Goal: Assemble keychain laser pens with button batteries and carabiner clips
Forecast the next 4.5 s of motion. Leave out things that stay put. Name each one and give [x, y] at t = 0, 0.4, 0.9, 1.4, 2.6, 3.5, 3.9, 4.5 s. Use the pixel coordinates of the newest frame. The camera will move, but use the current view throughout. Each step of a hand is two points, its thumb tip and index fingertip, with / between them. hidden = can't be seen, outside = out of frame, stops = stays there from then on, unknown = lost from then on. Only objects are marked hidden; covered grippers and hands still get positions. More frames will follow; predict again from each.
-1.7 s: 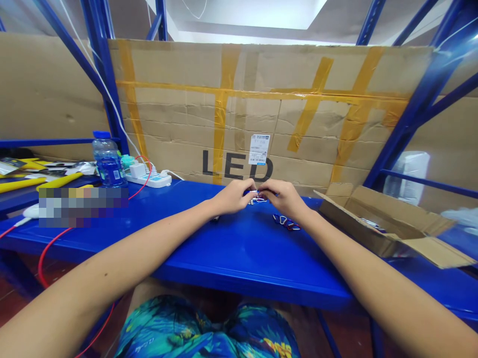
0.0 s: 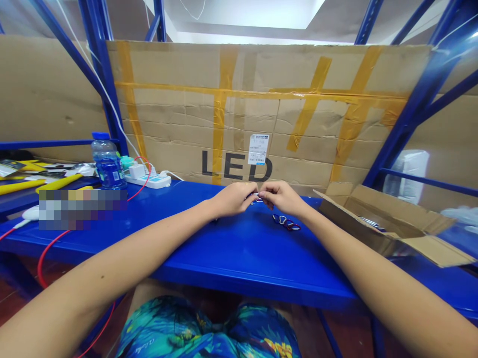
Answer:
blue laser pen: [254, 193] [253, 192] [252, 186] [254, 193] [257, 194] [254, 190] [245, 187] [253, 195]
metal carabiner clip: [276, 218] [276, 218] [276, 218] [276, 218] [276, 218] [276, 218] [274, 217] [261, 199]
left hand: [257, 197]/[254, 199] [256, 195]/[254, 197] [256, 192]/[254, 194] [257, 198]/[255, 199] [256, 196]/[255, 199] [253, 191]/[253, 192] [247, 189]/[247, 190] [256, 197]/[259, 199]
right hand: [258, 194]/[264, 200] [256, 193]/[262, 200] [263, 190]/[259, 196] [258, 196]/[262, 202] [259, 194]/[266, 199] [258, 195]/[266, 200] [273, 218]/[278, 218] [256, 203]/[259, 204]

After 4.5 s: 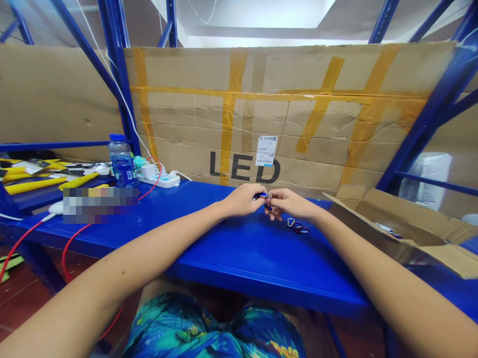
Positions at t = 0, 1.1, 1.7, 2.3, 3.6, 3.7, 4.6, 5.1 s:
blue laser pen: [261, 196] [265, 193] [259, 186] [265, 191] stops
left hand: [264, 198]/[267, 200] [260, 195]/[263, 195] [256, 186]/[257, 185] [236, 156]/[255, 171] stops
right hand: [265, 204]/[268, 206] [270, 196]/[274, 198] [268, 190]/[267, 190] [269, 192]/[270, 198] stops

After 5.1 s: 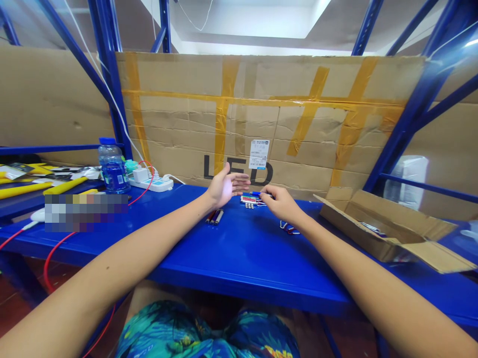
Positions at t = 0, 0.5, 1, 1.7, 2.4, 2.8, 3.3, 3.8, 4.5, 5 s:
silver laser pen: [219, 217] [219, 217] [219, 217] [219, 217] [219, 217] [219, 217] [219, 217] [219, 217] [219, 215] [232, 215]
left hand: [229, 161]/[249, 177] [229, 161]/[249, 176] [229, 161]/[249, 176] [249, 181]/[253, 181] [247, 192]/[248, 191] [246, 186]/[248, 186] [243, 195]/[245, 194] [243, 194]/[245, 195] [220, 208]/[221, 210] [229, 215]/[227, 210]
right hand: [261, 194]/[262, 200] [264, 194]/[266, 199] [265, 193]/[268, 199] [262, 191]/[268, 197] [263, 197]/[264, 195] [262, 186]/[259, 187] [257, 195]/[254, 195] [260, 196]/[251, 197] [235, 214]/[220, 214] [237, 227]/[240, 226]

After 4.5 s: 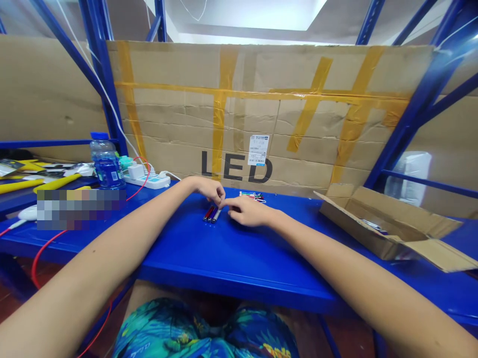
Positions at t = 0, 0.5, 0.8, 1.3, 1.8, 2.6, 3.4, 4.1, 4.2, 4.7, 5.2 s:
silver laser pen: [217, 213] [230, 212] [272, 206] [273, 207] [257, 207] [253, 200] [257, 202] [254, 202] [254, 202] [258, 204] [258, 200]
button battery stack: [246, 202] [246, 202] [246, 202] [246, 203] [242, 208] [242, 209] [243, 208] [244, 210] [244, 210] [246, 209] [256, 196]
left hand: [218, 205]/[219, 208] [227, 212]/[226, 207] [244, 199]/[245, 201] [242, 204]/[246, 207] [234, 207]/[239, 208] [248, 199]/[247, 198] [239, 209]/[242, 210] [251, 200]/[255, 201] [250, 200]/[255, 202] [242, 210]/[244, 214] [255, 199]/[257, 201]
right hand: [233, 212]/[218, 211] [236, 225]/[238, 223] [269, 207]/[268, 202] [271, 205]/[270, 200] [257, 208]/[250, 202] [252, 206]/[251, 206] [257, 207]/[251, 204] [253, 209]/[255, 209] [254, 209]/[255, 209] [259, 211]/[252, 209] [254, 210]/[254, 208]

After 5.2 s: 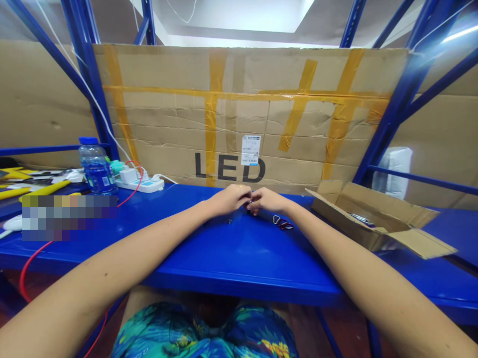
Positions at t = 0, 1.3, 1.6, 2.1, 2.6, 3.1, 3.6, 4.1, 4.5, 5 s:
silver laser pen: [251, 200] [235, 194] [233, 194] [242, 190] stops
small metal end cap: [229, 222] [229, 222] [231, 221] [247, 188] stops
left hand: [249, 199]/[251, 201] [240, 190]/[241, 190] [242, 190]/[242, 189] [247, 194]/[245, 195] [245, 186]/[246, 190] stops
right hand: [248, 210]/[248, 208] [232, 207]/[237, 209] [233, 222]/[233, 222] [248, 187]/[249, 188] [246, 186]/[250, 191] [247, 187]/[252, 191] [248, 189]/[253, 191] [251, 191]/[254, 192] [251, 191]/[255, 191] [247, 186]/[253, 190]

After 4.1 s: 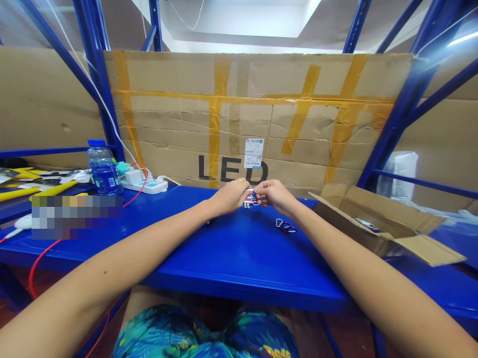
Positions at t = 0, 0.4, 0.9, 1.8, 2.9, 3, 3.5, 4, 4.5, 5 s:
metal carabiner clip: [279, 223] [279, 223] [279, 223] [279, 223] [279, 223] [279, 223] [279, 223] [279, 222] [255, 201] [253, 195]
right hand: [254, 194]/[258, 195] [254, 194]/[258, 194] [250, 188]/[256, 193] [250, 187]/[259, 193] [251, 186]/[258, 191] [251, 188]/[259, 192] [254, 187]/[259, 193] [274, 221]/[278, 219] [252, 204]/[253, 205] [251, 191]/[256, 197]

